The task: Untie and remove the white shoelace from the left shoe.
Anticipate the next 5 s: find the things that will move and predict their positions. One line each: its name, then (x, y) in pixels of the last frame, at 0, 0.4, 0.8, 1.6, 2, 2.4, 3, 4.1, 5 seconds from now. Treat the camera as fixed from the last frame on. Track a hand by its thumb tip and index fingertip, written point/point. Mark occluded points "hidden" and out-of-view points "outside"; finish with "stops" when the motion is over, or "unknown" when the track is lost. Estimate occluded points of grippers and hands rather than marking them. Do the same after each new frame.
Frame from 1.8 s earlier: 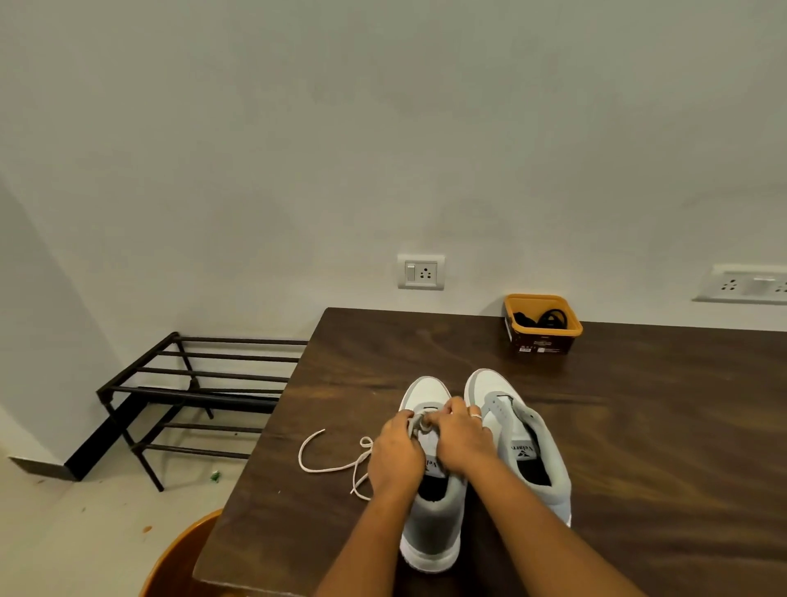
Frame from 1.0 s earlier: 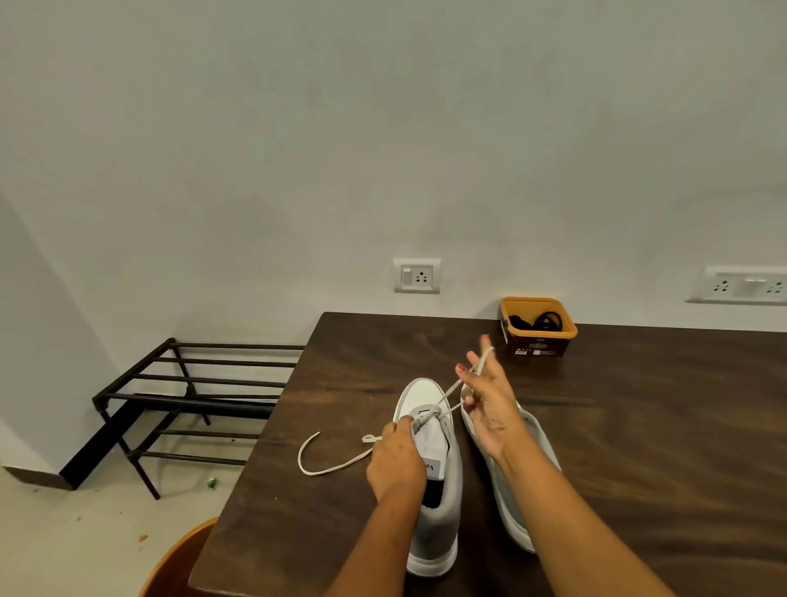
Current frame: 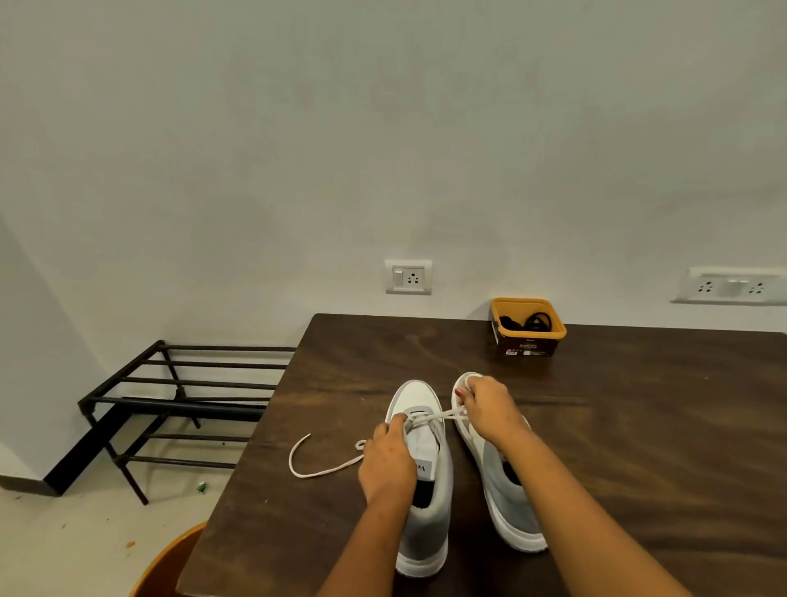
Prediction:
white shoelace: (421, 420) (418, 423) (429, 410) (407, 429) (419, 435) (413, 454) (424, 450) (394, 379) (410, 451)
left hand: (397, 435)/(403, 410) (397, 431)/(402, 422) (400, 429)/(404, 412) (407, 435)/(403, 421) (403, 429)/(418, 412) (385, 455)/(398, 457) (412, 428)/(416, 408) (356, 305)/(356, 298) (416, 409)/(430, 421)
right hand: (459, 385)/(468, 406) (432, 414)/(441, 424) (468, 349)/(458, 353) (458, 418)/(420, 429) (449, 410)/(428, 405) (435, 426)/(429, 413) (432, 421)/(429, 404) (425, 457)/(436, 417) (422, 460)/(435, 420)

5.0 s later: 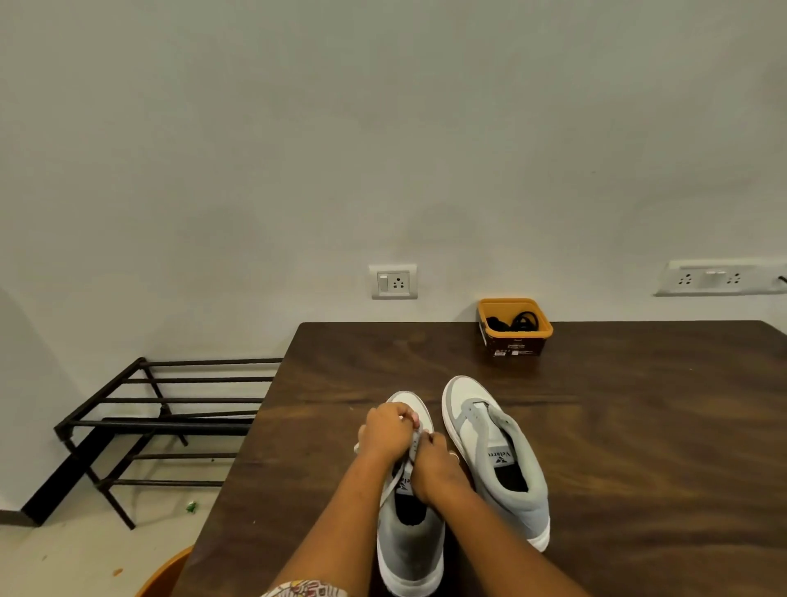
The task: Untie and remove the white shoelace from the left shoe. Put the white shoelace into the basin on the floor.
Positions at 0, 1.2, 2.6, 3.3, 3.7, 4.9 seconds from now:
white shoelace: (401, 462) (394, 457) (315, 502) (184, 560) outside outside
left hand: (405, 418)/(419, 429) (391, 436)/(382, 436) (293, 518)/(304, 493) (142, 568)/(146, 568) outside outside/(148, 594)
right hand: (413, 470)/(425, 428) (424, 454)/(407, 417) (309, 516)/(320, 453) (136, 548)/(124, 532) outside (149, 560)/(145, 558)

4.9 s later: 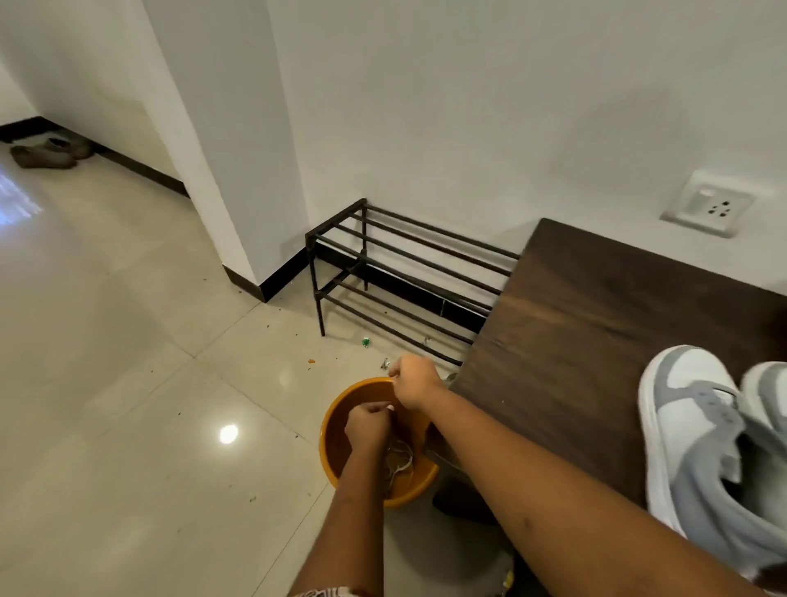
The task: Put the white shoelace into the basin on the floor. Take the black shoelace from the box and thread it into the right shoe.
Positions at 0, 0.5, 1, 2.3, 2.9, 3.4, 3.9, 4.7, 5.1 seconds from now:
grey and white sneaker: (711, 458) (711, 458) (696, 439) (630, 387) stops
grey and white sneaker: (770, 400) (770, 400) (781, 467) (751, 441) (760, 453) (765, 455) outside outside outside
left hand: (387, 409)/(393, 407) (681, 400)/(675, 390) outside outside outside outside outside outside outside
right hand: (401, 383)/(392, 378) (691, 375)/(656, 353) outside outside outside outside outside outside outside

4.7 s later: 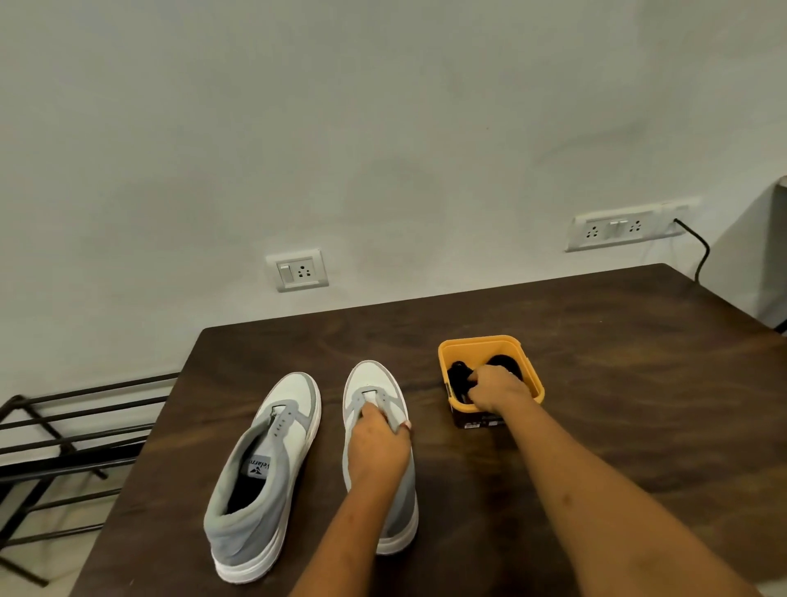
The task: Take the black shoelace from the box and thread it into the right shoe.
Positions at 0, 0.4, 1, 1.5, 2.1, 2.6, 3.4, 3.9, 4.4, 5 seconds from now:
grey and white sneaker: (381, 455) (370, 470) (345, 509) (345, 509) (345, 509) (345, 509) (347, 494) (360, 482) stops
black shoelace: (462, 380) (461, 330) (376, 427) (410, 508) (440, 518) (439, 508) (447, 502) (431, 499) stops
left hand: (403, 417)/(376, 407) (390, 433)/(367, 412) (365, 434)/(353, 415) (373, 433)/(382, 430) (336, 390)/(351, 381) (357, 419)/(364, 389) (336, 424)/(345, 424) (355, 419)/(363, 417) stops
right hand: (474, 389)/(469, 388) (490, 334)/(472, 327) (383, 421)/(370, 411) (359, 445)/(360, 390) (375, 453)/(373, 380) (385, 395)/(371, 401) (417, 392)/(409, 403) (394, 410)/(394, 409) (389, 403)/(385, 403) (388, 411)/(385, 407)

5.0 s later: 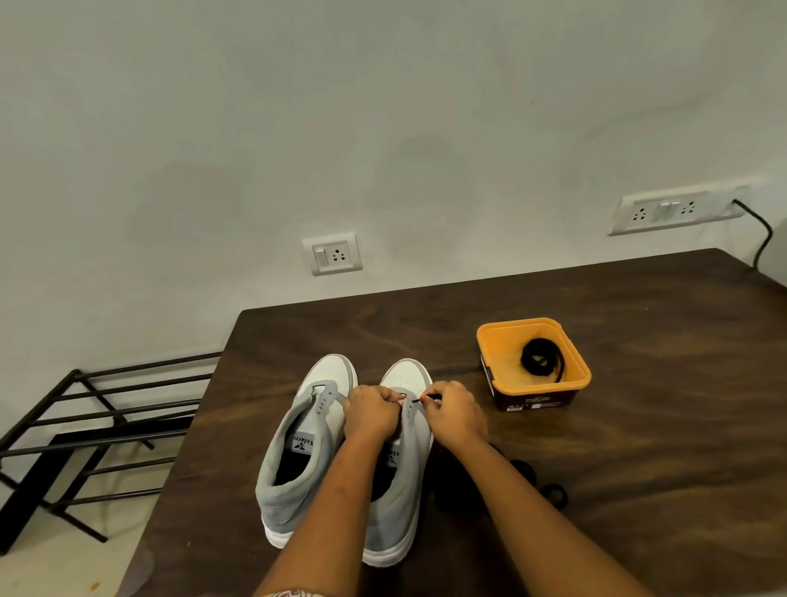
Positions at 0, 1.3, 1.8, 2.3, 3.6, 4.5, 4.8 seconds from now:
black shoelace: (470, 482) (467, 480) (454, 471) (460, 476) (456, 479) (431, 438) (446, 467)
left hand: (398, 400)/(406, 401) (391, 388)/(391, 389) (317, 360)/(317, 352) (396, 392)/(401, 389) (391, 403)/(398, 402) (317, 323)/(321, 323) (385, 368)/(393, 385)
right hand: (427, 394)/(423, 390) (415, 398)/(395, 384) (436, 406)/(406, 402) (410, 393)/(407, 397) (400, 405)/(401, 402) (426, 396)/(427, 390) (442, 407)/(437, 411)

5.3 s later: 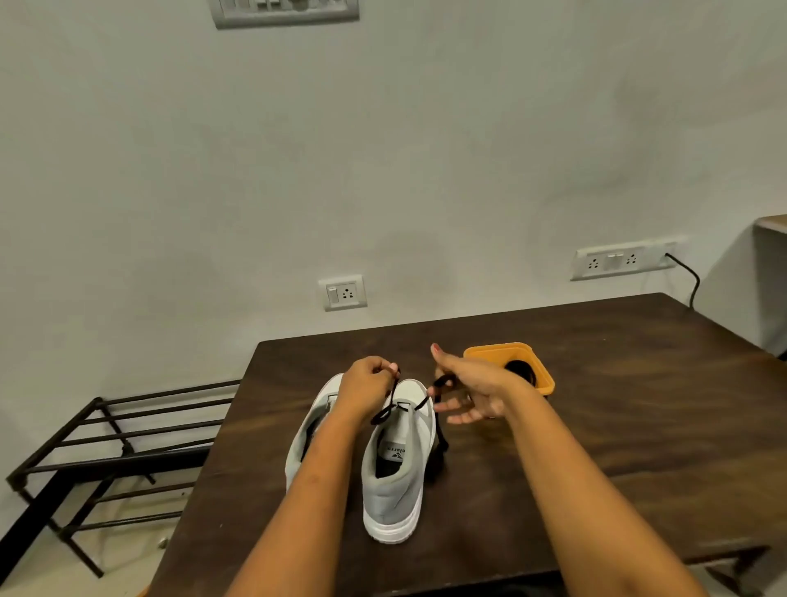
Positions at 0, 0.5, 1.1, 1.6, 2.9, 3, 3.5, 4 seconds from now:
black shoelace: (430, 412) (418, 346) (383, 359) (409, 419) (432, 443) (431, 445) (410, 449) (393, 419)
left hand: (392, 367)/(401, 375) (397, 284)/(409, 290) (328, 241)/(351, 248) (351, 318)/(366, 325) (391, 395)/(395, 396) (391, 400)/(395, 400) (399, 396)/(388, 396) (399, 340)/(403, 339)
right hand: (427, 345)/(433, 380) (410, 302)/(430, 288) (374, 240)/(393, 260) (437, 373)/(432, 352) (406, 422)/(404, 405) (408, 422)/(407, 406) (412, 415)/(403, 403) (394, 374)/(380, 346)

